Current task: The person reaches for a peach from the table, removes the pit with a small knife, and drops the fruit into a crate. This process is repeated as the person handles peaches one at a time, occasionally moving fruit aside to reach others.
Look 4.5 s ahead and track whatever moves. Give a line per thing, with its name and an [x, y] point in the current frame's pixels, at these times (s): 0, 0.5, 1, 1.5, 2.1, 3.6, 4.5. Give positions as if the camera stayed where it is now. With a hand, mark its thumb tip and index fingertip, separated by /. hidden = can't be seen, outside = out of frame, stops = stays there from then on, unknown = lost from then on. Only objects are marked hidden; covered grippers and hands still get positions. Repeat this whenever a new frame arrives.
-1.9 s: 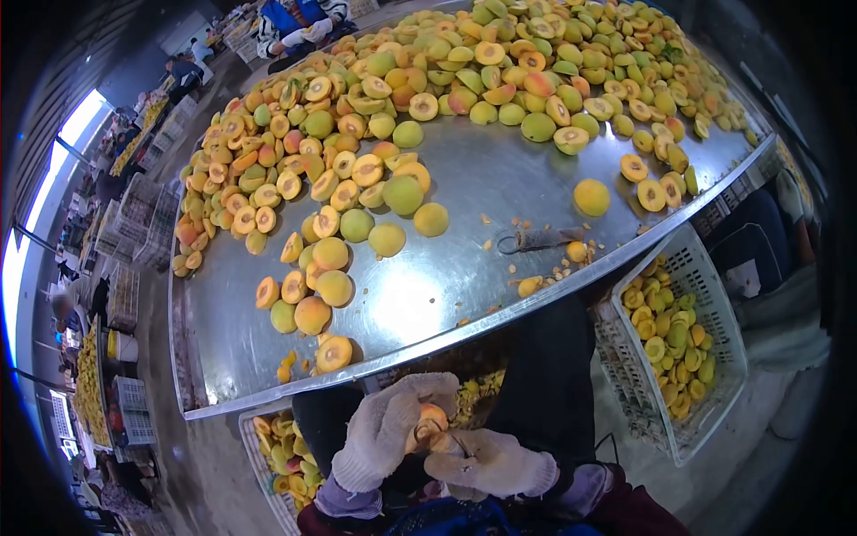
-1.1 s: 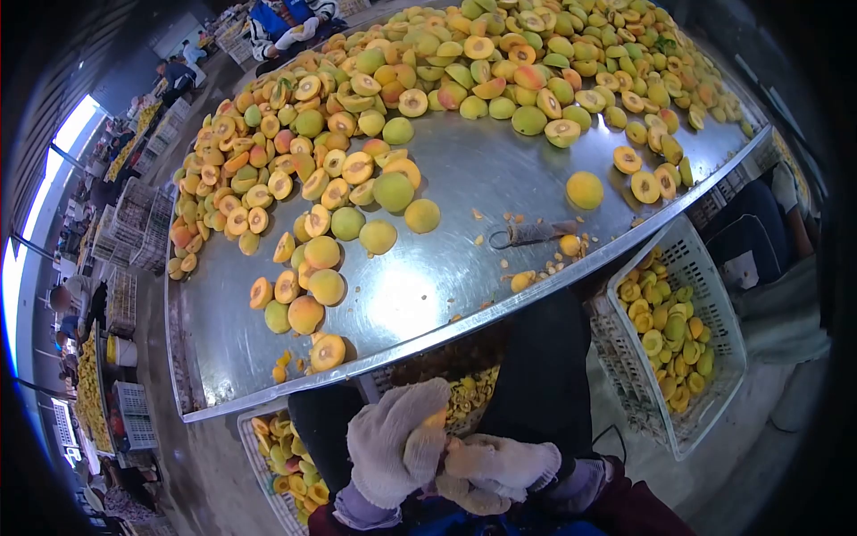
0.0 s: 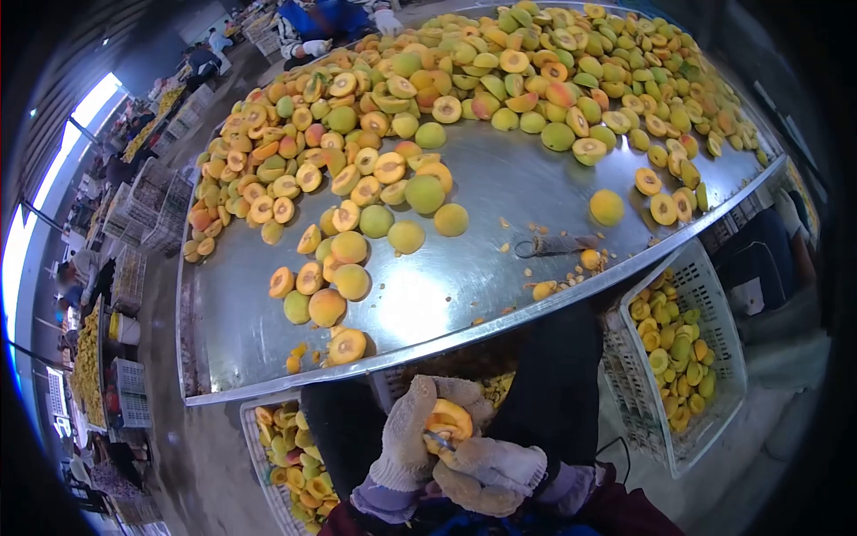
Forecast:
yellow peach half: [347, 346] [347, 346] [362, 333] [393, 409] [428, 424] hidden [474, 433]
left hand: [417, 380]/[462, 390] [292, 410]/[282, 403] [363, 339]/[352, 325] [385, 402]/[392, 374] [390, 408]/[422, 387] [472, 412]/[466, 385] [436, 414]/[475, 407]
right hand: [459, 452]/[450, 478] [438, 450]/[446, 480] [426, 450]/[440, 468] [427, 461]/[439, 447] [429, 465]/[441, 452] [475, 449]/[480, 483] [479, 457]/[459, 486]

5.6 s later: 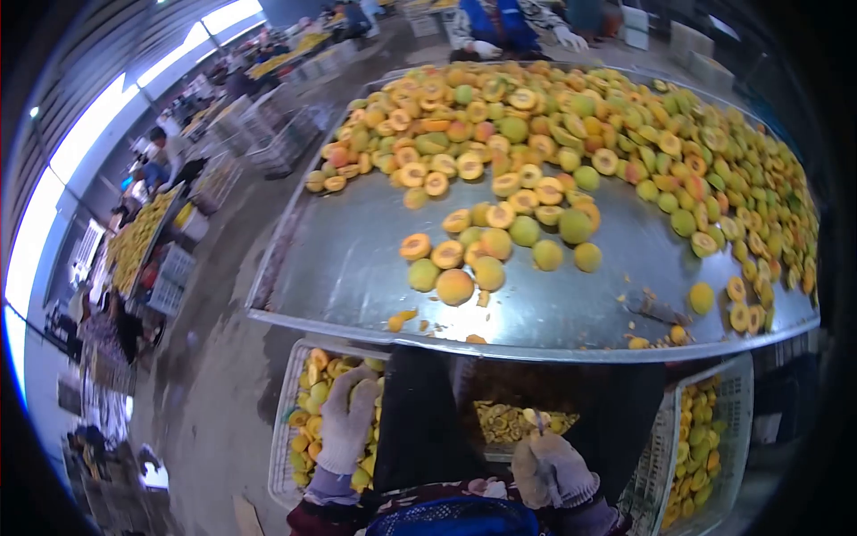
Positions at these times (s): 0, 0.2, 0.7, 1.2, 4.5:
small pitting knife: [540, 423] [521, 432] [531, 409] [540, 386] hidden
left hand: [370, 388]/[374, 379] [353, 432]/[344, 417] [477, 460]/[482, 442] [536, 312]/[528, 276] [428, 411]/[449, 382]
right hand: [539, 440]/[522, 469] [530, 446]/[516, 468] [481, 472]/[477, 474] [537, 415]/[544, 409] [477, 469]/[470, 460]

